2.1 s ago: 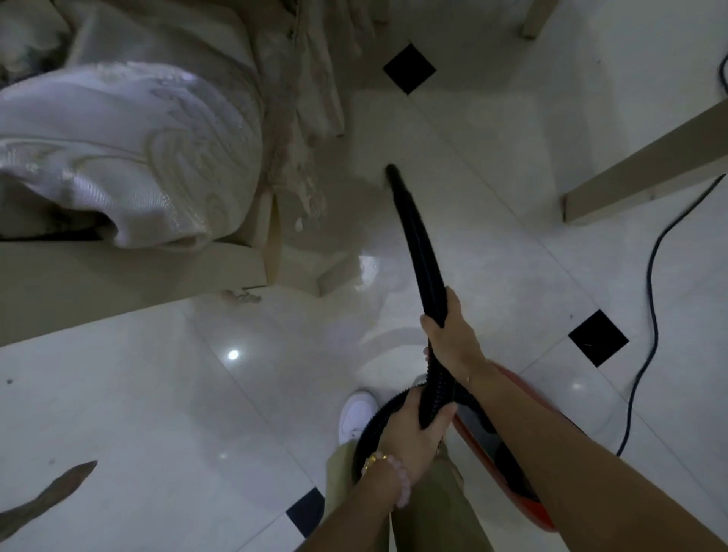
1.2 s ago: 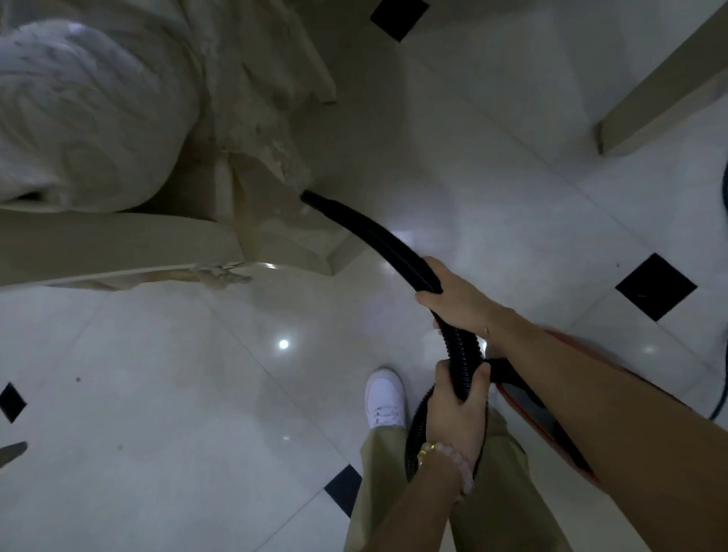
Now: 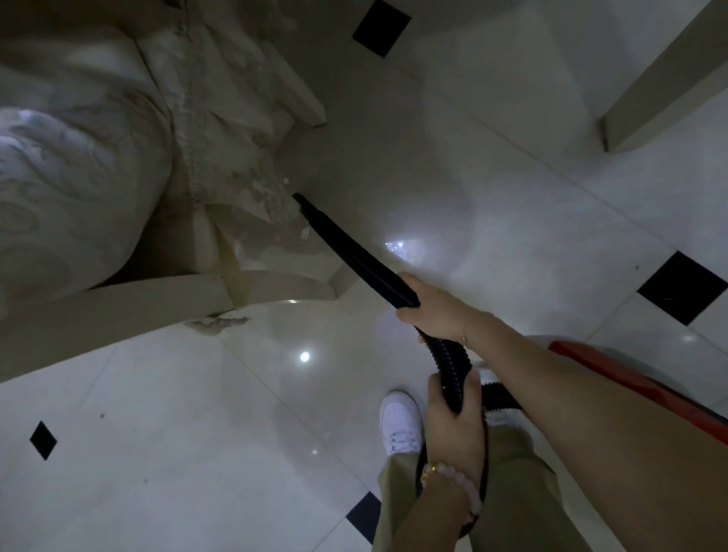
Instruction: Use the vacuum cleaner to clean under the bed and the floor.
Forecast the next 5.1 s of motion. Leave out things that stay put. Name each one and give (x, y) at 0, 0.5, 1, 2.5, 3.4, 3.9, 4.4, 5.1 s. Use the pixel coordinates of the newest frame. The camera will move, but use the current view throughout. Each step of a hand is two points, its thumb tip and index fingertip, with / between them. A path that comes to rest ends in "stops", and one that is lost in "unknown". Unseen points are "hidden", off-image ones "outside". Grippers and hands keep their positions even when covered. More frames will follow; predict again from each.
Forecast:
black ribbed vacuum hose: (402, 296) (406, 269) (409, 345) (383, 332) (445, 233) (430, 212) (476, 219) (526, 319)
left hand: (473, 367)/(475, 378) (454, 337)/(458, 356) (487, 446)/(465, 419) (440, 427)/(443, 438) (478, 311)/(480, 327) (448, 214)/(451, 236) (490, 239)/(474, 230) (531, 374)/(517, 347)
right hand: (399, 312)/(388, 277) (399, 278)/(408, 241) (406, 359)/(400, 321) (382, 339)/(390, 292) (435, 243)/(452, 205) (398, 182)/(388, 145) (462, 175)/(473, 148) (517, 269)/(542, 254)

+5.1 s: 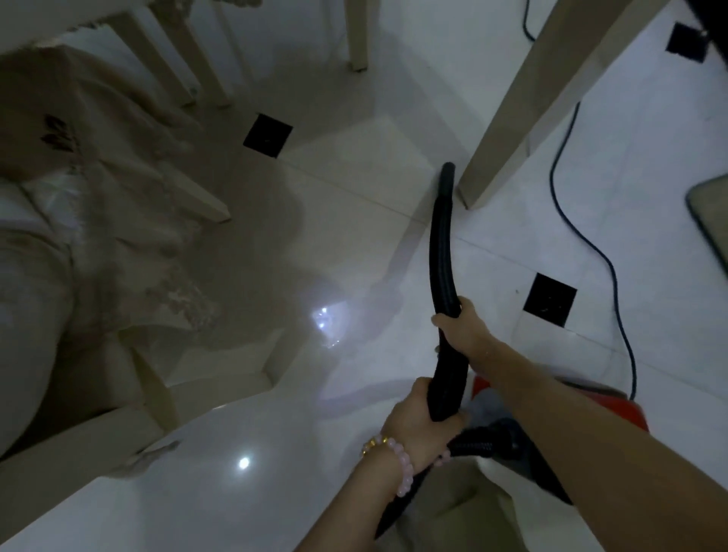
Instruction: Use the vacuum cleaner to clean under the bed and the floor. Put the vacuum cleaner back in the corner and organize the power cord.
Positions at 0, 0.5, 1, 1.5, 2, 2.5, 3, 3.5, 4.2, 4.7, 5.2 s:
red canister vacuum cleaner: (569, 404) (569, 404) (569, 404) (569, 404) (569, 449) (637, 501) hidden hidden hidden hidden outside
black ribbed vacuum hose: (450, 359) (507, 442) (610, 484) (612, 451) (587, 442) (720, 547) hidden hidden hidden hidden hidden
left hand: (468, 407)/(450, 386) (532, 535)/(508, 493) outside/(632, 509) (631, 497)/(608, 431) (611, 478)/(586, 423) outside/(721, 478) unknown
right hand: (431, 317)/(446, 299) (487, 385)/(491, 368) (599, 403)/(576, 399) (645, 467)/(631, 446) (626, 439)/(618, 439) outside/(655, 525) unknown

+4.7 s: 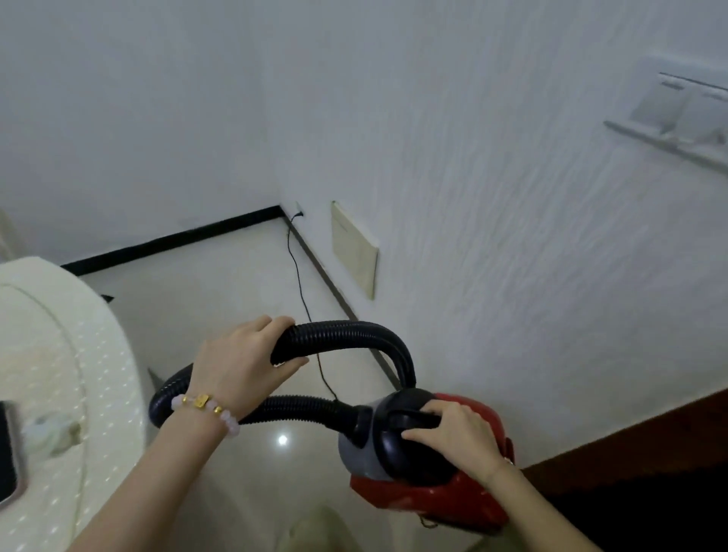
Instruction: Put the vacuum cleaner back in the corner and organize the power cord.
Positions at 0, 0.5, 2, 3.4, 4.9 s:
red canister vacuum cleaner: (423, 455) (332, 278) (229, 176) (262, 219) (267, 221)
black ribbed vacuum hose: (301, 339) (235, 209) (167, 166) (230, 197) (274, 185)
left hand: (308, 360)/(294, 331) (233, 206)/(224, 193) (166, 150)/(163, 154) (233, 180)/(229, 187) (271, 174)/(268, 179)
right hand: (400, 435)/(413, 421) (318, 262)/(331, 263) (217, 169)/(222, 174) (266, 211)/(264, 217) (260, 171)/(259, 171)

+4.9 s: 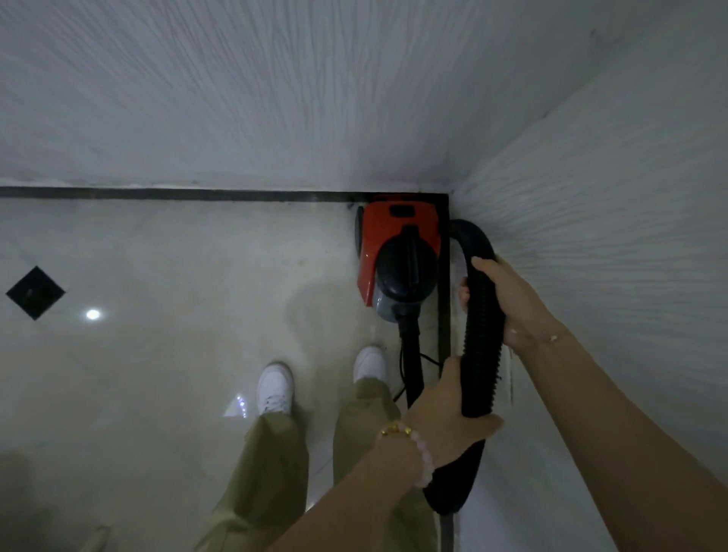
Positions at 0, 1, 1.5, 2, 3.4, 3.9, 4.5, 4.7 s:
black ribbed vacuum hose: (481, 353) (478, 300) (488, 348) (483, 385) stops
black power cord: (430, 361) (430, 361) (430, 361) (430, 361) outside outside outside outside
left hand: (504, 408)/(479, 365) (505, 319)/(469, 255) (483, 369)/(465, 328) (349, 472)/(356, 479) outside outside outside outside
right hand: (467, 258)/(464, 257) (480, 225)/(466, 232) (495, 276)/(491, 270) (472, 546)/(462, 534) outside outside outside outside

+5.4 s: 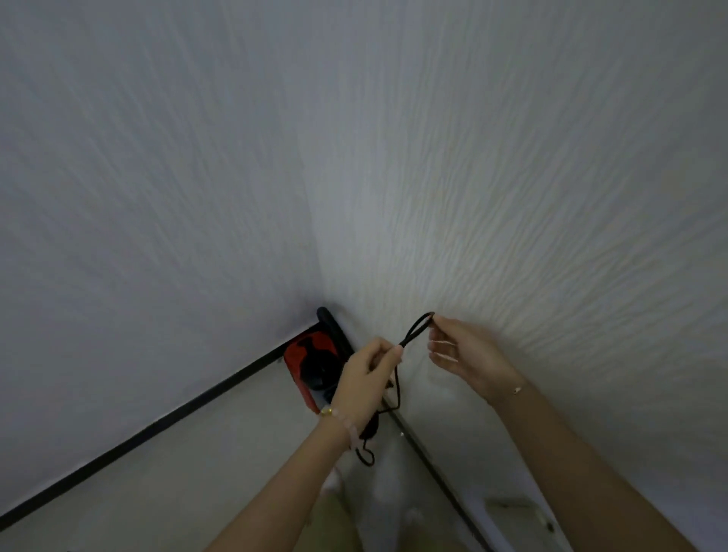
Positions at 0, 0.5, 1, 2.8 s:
black power cord: (414, 330) (399, 284) (423, 284) (399, 401)
left hand: (401, 346)/(402, 364) (380, 274)/(393, 285) (410, 258)/(420, 260) (401, 425)/(407, 432)
right hand: (431, 316)/(425, 326) (413, 319)/(402, 283) (409, 302)/(414, 327) (395, 411)/(392, 417)

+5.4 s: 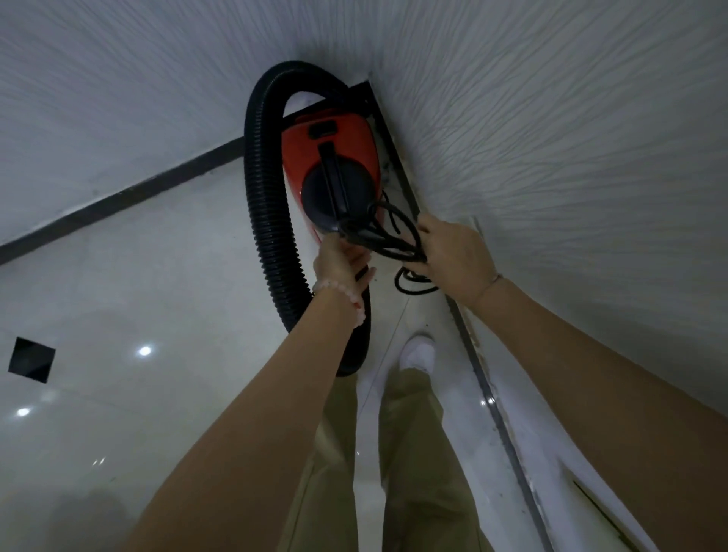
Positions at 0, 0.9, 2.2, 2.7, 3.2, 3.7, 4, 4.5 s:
black power cord: (400, 245) (415, 322) (413, 295) (400, 248) (387, 202) (380, 204) (385, 210) (388, 202)
left hand: (348, 234)/(364, 237) (444, 328)/(445, 325) (352, 262)/(361, 267) unknown
right hand: (398, 259)/(404, 241) (424, 282)/(400, 269) (391, 257)/(396, 266) unknown

